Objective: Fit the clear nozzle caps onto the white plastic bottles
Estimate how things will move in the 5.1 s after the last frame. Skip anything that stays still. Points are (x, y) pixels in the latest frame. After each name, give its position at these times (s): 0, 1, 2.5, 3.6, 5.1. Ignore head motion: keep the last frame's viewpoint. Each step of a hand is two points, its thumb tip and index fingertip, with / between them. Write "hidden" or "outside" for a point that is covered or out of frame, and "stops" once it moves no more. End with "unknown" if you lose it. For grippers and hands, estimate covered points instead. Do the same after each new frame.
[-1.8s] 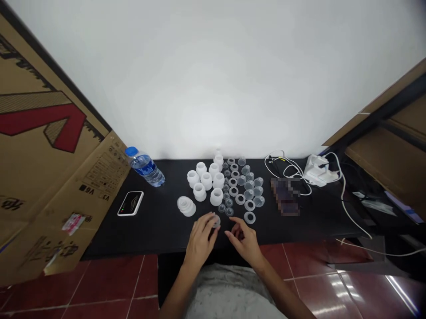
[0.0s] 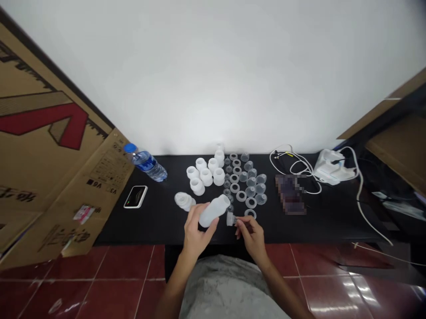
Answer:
white plastic bottle: (214, 211) (210, 221) (216, 222) (214, 225) (212, 222)
left hand: (214, 216)/(209, 205) (207, 221)/(203, 211) (211, 227)/(210, 214) (216, 226)/(214, 222) (215, 227)/(212, 216)
right hand: (239, 220)/(236, 222) (235, 225)/(233, 224) (233, 226)/(231, 221) (230, 232)/(229, 218) (262, 198)/(263, 196)

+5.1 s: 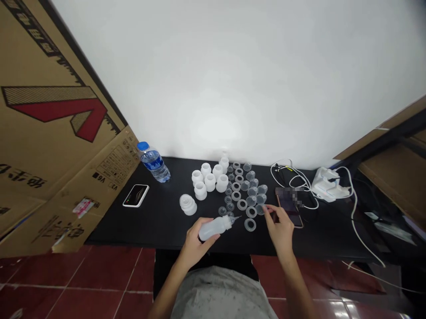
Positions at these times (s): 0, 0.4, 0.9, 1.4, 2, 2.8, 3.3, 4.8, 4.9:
white plastic bottle: (212, 229) (211, 229) (211, 232) (211, 234) (206, 224) (196, 206) stops
screw collar with clear nozzle: (228, 222) (226, 222) (227, 226) (227, 231) (208, 219) (194, 203) stops
clear dome cap: (261, 209) (261, 212) (234, 224) (232, 230) (208, 219) (193, 201) stops
clear nozzle: (230, 216) (230, 216) (230, 216) (230, 216) (230, 216) (230, 217) (235, 223) (226, 223) (225, 224)
translucent screw collar: (242, 205) (242, 205) (242, 205) (242, 205) (242, 205) (242, 205) (242, 205) (223, 220) (223, 222)
left hand: (216, 233)/(212, 223) (216, 234)/(213, 222) (217, 236)/(214, 224) (214, 239)/(211, 228) (208, 226)/(203, 220) (197, 223)/(189, 212) (227, 213)/(237, 206) (225, 230)/(223, 216) (226, 230)/(224, 218)
right hand: (264, 208)/(264, 207) (265, 210)/(268, 210) (240, 224)/(238, 220) (234, 229)/(235, 234) (229, 240)/(224, 241) (232, 221)/(227, 216) (237, 227)/(234, 222) (227, 232)/(228, 217) (226, 233)/(228, 216)

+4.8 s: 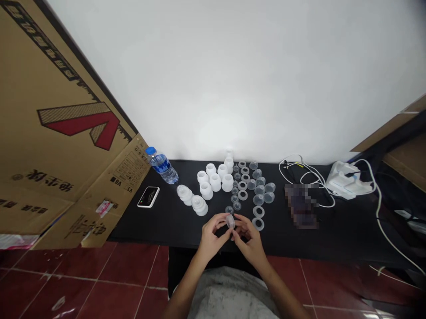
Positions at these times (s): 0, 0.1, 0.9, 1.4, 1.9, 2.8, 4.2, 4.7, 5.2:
white plastic bottle: (206, 191) (206, 191) (206, 191) (206, 191) (206, 191) (211, 194) (215, 219) (219, 222) (218, 221)
clear nozzle: (232, 222) (231, 223) (228, 227) (228, 225) (232, 221) (241, 221) (237, 222) stops
translucent screw collar: (230, 220) (230, 221) (230, 227) (230, 225) (234, 221) (240, 220) (231, 222) (234, 226) (232, 225)
left hand: (232, 229)/(229, 215) (232, 229)/(231, 217) (235, 236)/(229, 223) (235, 231)/(229, 222) (233, 231)/(229, 212) (218, 193)/(208, 190) (209, 221)/(204, 206) (214, 225)/(211, 209) (212, 222)/(209, 208)
right hand: (234, 231)/(234, 216) (233, 232)/(234, 215) (234, 245)/(233, 223) (231, 247)/(230, 219) (238, 224)/(235, 215) (240, 223)/(238, 214) (236, 228)/(235, 219) (242, 218)/(240, 237) (241, 219)/(242, 237)

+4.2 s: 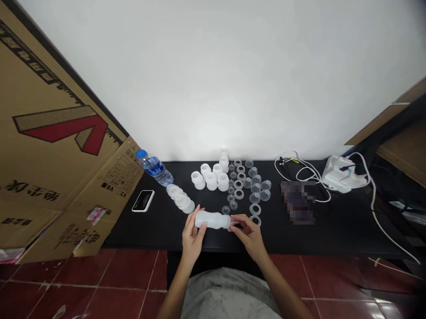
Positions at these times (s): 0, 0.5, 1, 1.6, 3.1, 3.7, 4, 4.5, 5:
white plastic bottle: (210, 220) (215, 223) (214, 222) (213, 221) (214, 225) (212, 224) (213, 226) (216, 227) (212, 232)
clear nozzle: (233, 222) (236, 226) (234, 226) (233, 225) (234, 213) (231, 210) (234, 213) (237, 217) (231, 221)
clear dome cap: (254, 198) (254, 198) (254, 198) (254, 198) (254, 198) (252, 199) (255, 206) (236, 217) (231, 222)
left hand: (204, 222)/(200, 208) (209, 226)/(206, 210) (208, 224)/(205, 209) (207, 223)/(204, 209) (217, 230)/(215, 219) (216, 228)/(213, 218) (216, 230)/(214, 219) (217, 231)/(216, 218) (217, 235)/(214, 226)
right hand: (232, 228)/(231, 219) (238, 217)/(237, 236) (236, 219)/(239, 236) (233, 223)/(235, 238) (233, 228)/(232, 216) (250, 198)/(251, 197) (261, 205)/(264, 203) (241, 216)/(243, 214) (235, 223)/(236, 224)

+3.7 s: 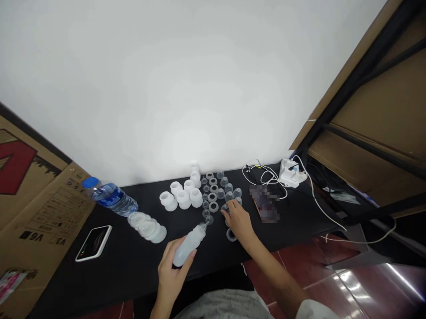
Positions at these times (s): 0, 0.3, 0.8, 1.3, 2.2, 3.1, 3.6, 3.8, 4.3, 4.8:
white plastic bottle: (187, 246) (189, 248) (192, 249) (188, 256) (191, 253) (182, 245) (179, 224) (173, 221) stops
clear nozzle: (206, 225) (209, 228) (211, 231) (206, 237) (211, 235) (182, 239) (177, 218) (168, 217) stops
translucent screw collar: (200, 232) (202, 235) (205, 236) (201, 244) (205, 240) (182, 241) (178, 219) (170, 218) stops
clear dome cap: (226, 209) (228, 216) (211, 231) (206, 238) (210, 236) (182, 240) (177, 218) (168, 217) stops
left hand: (192, 250)/(187, 240) (193, 252)/(189, 241) (194, 253)/(192, 239) (194, 258)/(189, 248) (195, 256)/(193, 243) (189, 246)/(181, 239) (186, 229)/(176, 222) (181, 228)/(173, 221) (184, 246)/(167, 232) (188, 248)/(182, 241)
right hand: (224, 209)/(224, 207) (233, 213)/(236, 211) (216, 230)/(219, 227) (211, 239)/(212, 239) (205, 250)/(213, 230) (198, 258)/(196, 249) (202, 251)/(201, 258) (204, 249)/(202, 254) (203, 248)/(201, 252) (200, 256)/(199, 261)

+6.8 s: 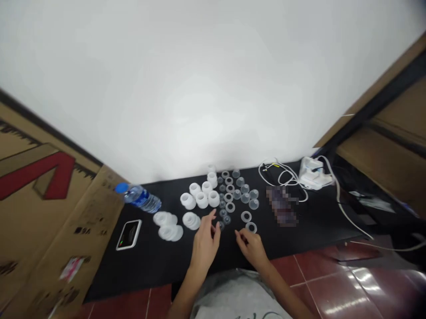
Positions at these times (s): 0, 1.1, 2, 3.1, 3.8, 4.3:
white plastic bottle: (214, 198) (213, 192) (221, 210) (207, 238) (206, 238) (213, 216)
left hand: (218, 222)/(216, 209) (222, 199)/(215, 198) (223, 216)/(215, 208) (209, 242)/(203, 235) (213, 244)/(209, 232) (219, 217)/(209, 206)
right hand: (236, 231)/(236, 237) (226, 232)/(224, 230) (227, 232)/(225, 232) (227, 226)/(223, 221) (228, 230)/(223, 229) (237, 232)/(234, 229)

